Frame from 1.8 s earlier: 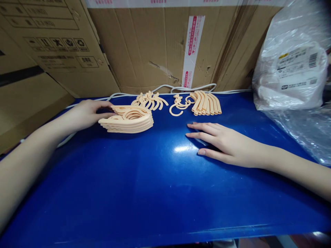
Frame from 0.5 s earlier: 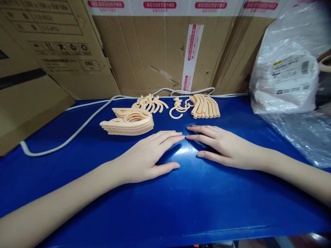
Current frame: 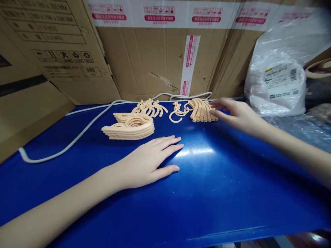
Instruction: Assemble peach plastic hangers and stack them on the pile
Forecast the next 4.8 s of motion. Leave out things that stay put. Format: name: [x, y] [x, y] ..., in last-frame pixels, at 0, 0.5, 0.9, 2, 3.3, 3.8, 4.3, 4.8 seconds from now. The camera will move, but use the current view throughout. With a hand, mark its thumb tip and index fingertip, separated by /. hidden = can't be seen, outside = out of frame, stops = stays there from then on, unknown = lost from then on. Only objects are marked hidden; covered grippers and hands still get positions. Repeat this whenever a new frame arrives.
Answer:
peach plastic hanger arm: hidden [212, 110] [224, 111] [190, 166] [187, 173] [187, 174] [187, 171] [186, 167]
peach plastic hanger arm: hidden [215, 109] [226, 110] [188, 161] [186, 167] [186, 168] [186, 165] [185, 161]
peach plastic hanger hook: [172, 116] [172, 116] [172, 116] [172, 116] [171, 118] [175, 132] [194, 145] [193, 143]
left hand: [179, 169]/[184, 147] [177, 170]/[183, 148] [178, 170]/[183, 149] [176, 171]/[172, 163] [173, 175]/[165, 167] [172, 176]/[164, 169] [172, 172]/[167, 166] [172, 169]/[166, 164]
right hand: [210, 113]/[208, 108] [210, 108]/[214, 103] [216, 105]/[225, 99] [189, 167]/[196, 168] [177, 122]/[177, 124] [181, 137]/[182, 139] [206, 155]/[203, 155] [186, 115]/[183, 113]

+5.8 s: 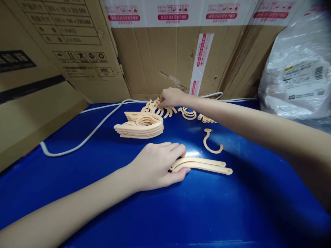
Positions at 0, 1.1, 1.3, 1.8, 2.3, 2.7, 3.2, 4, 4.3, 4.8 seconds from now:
peach plastic hanger arm: [203, 166] [202, 168] [202, 168] [201, 169] [202, 169] [202, 168] [202, 168] [201, 165] [199, 160] [205, 155]
peach plastic hanger arm: [201, 161] [200, 161] [200, 162] [200, 162] [200, 162] [201, 162] [200, 162] [199, 158] [198, 155] [202, 151]
small peach plastic hanger clip: [161, 109] [182, 134] [182, 135] [182, 135] [182, 135] [182, 135] [182, 135] [183, 129] stops
small peach plastic hanger clip: hidden [168, 109] [168, 109] [168, 108] [173, 99] [183, 106] [186, 133] [185, 128] stops
left hand: [187, 169]/[180, 163] [187, 168]/[181, 162] [186, 169]/[180, 163] [186, 170]/[180, 164] [186, 169]/[180, 163] [186, 169]/[180, 163] [187, 169]/[180, 163] [185, 165]/[178, 160] [186, 161]/[176, 157] [190, 157]/[182, 155]
right hand: [159, 108]/[162, 104] [176, 135]/[174, 134] [173, 113]/[172, 110] [166, 109]/[169, 108] [171, 101]/[170, 95] [185, 107]/[185, 107] [183, 134]/[181, 136] [181, 128]/[182, 128] [199, 126]/[199, 127] [221, 134]/[215, 131]

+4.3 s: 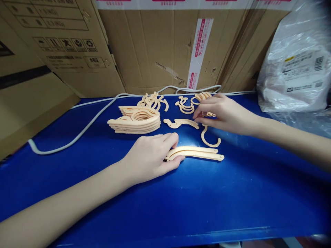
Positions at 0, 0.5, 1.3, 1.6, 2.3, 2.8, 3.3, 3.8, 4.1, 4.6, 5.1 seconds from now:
peach plastic hanger arm: [196, 154] [202, 149] [204, 148] [205, 150] [201, 149] [149, 137] [149, 140] [155, 142] [160, 142] [162, 143] [165, 144]
peach plastic hanger arm: [194, 149] [200, 145] [202, 145] stops
peach plastic hanger hook: [205, 138] [205, 138] [210, 136] [209, 128] [229, 117] [226, 119] [227, 119] [226, 118] [223, 117] [213, 115] [210, 118]
left hand: [182, 156]/[172, 152] [186, 151]/[178, 149] [188, 150]/[182, 149] [188, 150]/[181, 151] [187, 130]/[184, 130] [188, 139]/[169, 154] [179, 148]/[170, 142] [177, 148]/[172, 151] [180, 144]/[177, 148] [183, 141]/[179, 139] [185, 143]/[180, 141]
right hand: [196, 120]/[196, 121] [219, 127]/[213, 125] [220, 128]/[211, 126] [221, 125]/[220, 126] [225, 124]/[227, 132] [223, 126]/[224, 134] [223, 127]/[222, 134] [223, 126]/[221, 134] [220, 126]/[220, 132] [206, 124]/[208, 125] [203, 128]/[202, 124]

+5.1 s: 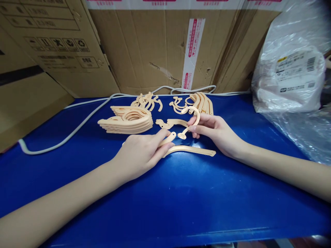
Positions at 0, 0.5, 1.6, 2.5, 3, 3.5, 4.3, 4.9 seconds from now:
peach plastic hanger arm: [150, 145] [152, 146] [157, 143] [155, 143] [155, 144] [155, 147] [155, 147] [151, 150]
peach plastic hanger hook: [195, 118] [190, 120] [188, 121] [191, 120] [192, 120] [193, 121] [192, 121] [175, 110]
left hand: [170, 144]/[167, 142] [165, 149]/[161, 153] [171, 146]/[176, 136] [168, 145]/[175, 136] [169, 146]/[173, 138] [171, 147]/[172, 139] [171, 148]/[171, 139] [167, 146]/[173, 131]
right hand: [188, 129]/[188, 125] [188, 130]/[184, 127] [186, 132]/[184, 133] [188, 131]/[185, 134] [189, 132]/[185, 134] [188, 131]/[183, 133] [188, 132]/[183, 135] [182, 157]/[179, 151]

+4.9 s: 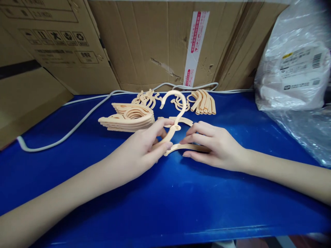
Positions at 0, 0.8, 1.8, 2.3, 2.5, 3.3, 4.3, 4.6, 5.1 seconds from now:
peach plastic hanger arm: [155, 147] [149, 156] [147, 160] [148, 162] [147, 162] [149, 164] [151, 165] stops
peach plastic hanger arm: [190, 147] [191, 158] [199, 148] [199, 149] [197, 151] [197, 151] [201, 152] [201, 152] [202, 149]
peach plastic hanger hook: [180, 105] [176, 120] [169, 123] [174, 126] [175, 125] [178, 128] [183, 127] stops
left hand: [171, 143]/[178, 128] [170, 142]/[171, 136] [173, 139]/[174, 139] [174, 140]/[178, 139] [175, 140]/[178, 139] [178, 145]/[176, 146] [185, 149]/[178, 150] [186, 149]/[178, 150] [181, 150]/[178, 151]
right hand: [187, 155]/[183, 148] [188, 151]/[185, 151] [191, 147]/[190, 151] [190, 153]/[197, 156] [188, 154]/[192, 155] [184, 156]/[194, 152] [187, 158]/[201, 159] [186, 159]/[199, 159] [189, 157]/[192, 150]

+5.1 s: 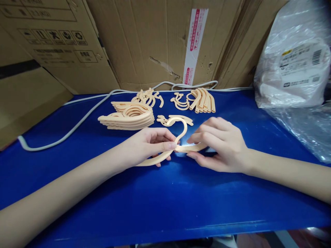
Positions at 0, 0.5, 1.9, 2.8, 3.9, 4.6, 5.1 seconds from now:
peach plastic hanger arm: [152, 161] [152, 161] [152, 161] [188, 151] [191, 145] [192, 146] [194, 146]
peach plastic hanger arm: [201, 145] [203, 143] [182, 123] [191, 114] [188, 128] [188, 126] [200, 111]
peach plastic hanger hook: [182, 126] [181, 125] [179, 127] [189, 122] [190, 133] [190, 131] [200, 121]
left hand: [180, 146]/[177, 147] [180, 143]/[176, 144] [181, 147]/[177, 147] [184, 160]/[182, 154] [173, 146]/[177, 144] [174, 148]/[174, 147] [174, 139]/[176, 143]
right hand: [188, 154]/[191, 147] [197, 167]/[193, 166] [189, 143]/[178, 130] [198, 127]/[198, 122] [195, 128]/[189, 127] [184, 149]/[187, 146] [188, 152]/[190, 150]

